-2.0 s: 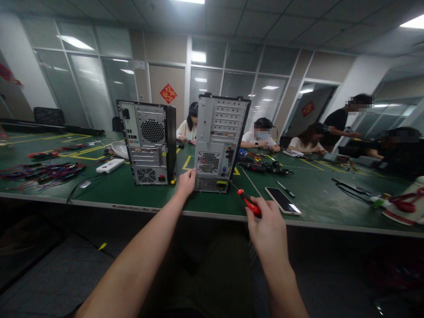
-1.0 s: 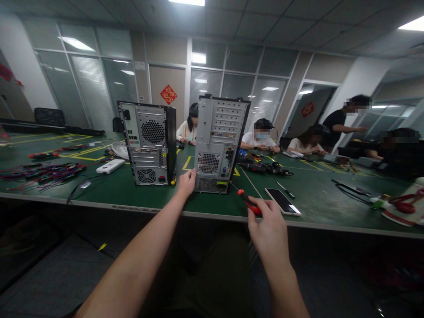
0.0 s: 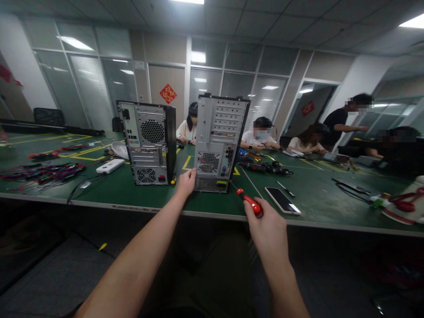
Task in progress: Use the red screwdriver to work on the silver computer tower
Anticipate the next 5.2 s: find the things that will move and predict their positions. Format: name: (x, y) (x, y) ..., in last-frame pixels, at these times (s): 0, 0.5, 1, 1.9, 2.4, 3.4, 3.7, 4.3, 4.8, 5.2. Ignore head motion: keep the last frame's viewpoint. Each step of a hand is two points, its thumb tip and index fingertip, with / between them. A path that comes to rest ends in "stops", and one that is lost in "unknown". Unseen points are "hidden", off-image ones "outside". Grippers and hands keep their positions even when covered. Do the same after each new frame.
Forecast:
right hand: (247, 201)/(251, 200) (251, 209)/(246, 200) (245, 201)/(248, 202) (245, 201)/(249, 197) (248, 205)/(245, 198) (247, 203)/(248, 197) (247, 199)/(250, 203) (248, 202)/(251, 196) (251, 204)/(250, 195) (246, 201)/(251, 199)

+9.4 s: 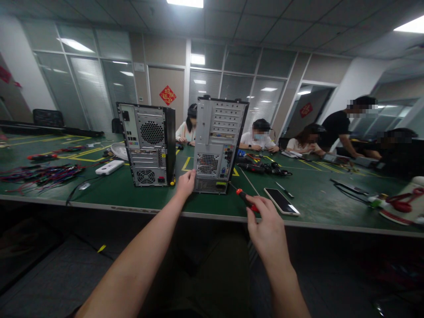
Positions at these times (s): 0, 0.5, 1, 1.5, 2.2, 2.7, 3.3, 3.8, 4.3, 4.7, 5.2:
right hand: (250, 206)/(245, 197) (244, 202)/(248, 200) (250, 207)/(246, 198) (245, 199)/(248, 205) (248, 205)/(248, 197) (245, 200)/(249, 201) (250, 206)/(245, 197) (246, 203)/(247, 198) (243, 203)/(244, 197) (247, 204)/(247, 197) (246, 202)/(249, 195)

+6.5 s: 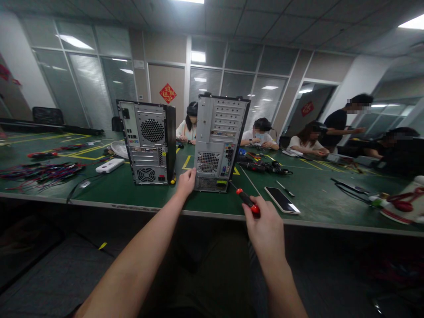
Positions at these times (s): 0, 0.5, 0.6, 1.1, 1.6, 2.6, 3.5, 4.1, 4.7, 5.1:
right hand: (246, 202)/(247, 201) (247, 205)/(245, 199) (245, 202)/(248, 201) (248, 207)/(245, 201) (245, 206)/(244, 201) (245, 209)/(240, 201) (247, 209)/(242, 200) (247, 208)/(244, 200) (246, 201)/(247, 204) (251, 210)/(244, 201)

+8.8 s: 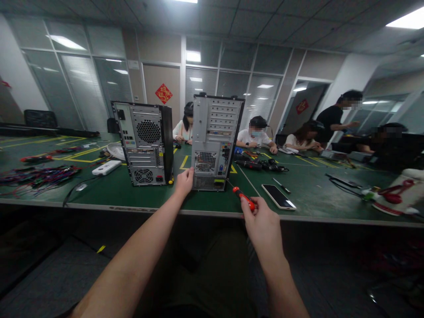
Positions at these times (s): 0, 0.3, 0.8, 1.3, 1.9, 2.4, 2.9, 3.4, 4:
right hand: (243, 198)/(246, 201) (242, 201)/(243, 197) (243, 202)/(244, 197) (247, 205)/(243, 196) (243, 198)/(245, 200) (247, 206)/(243, 196) (245, 199)/(247, 198) (245, 203)/(244, 196) (240, 202)/(243, 201)

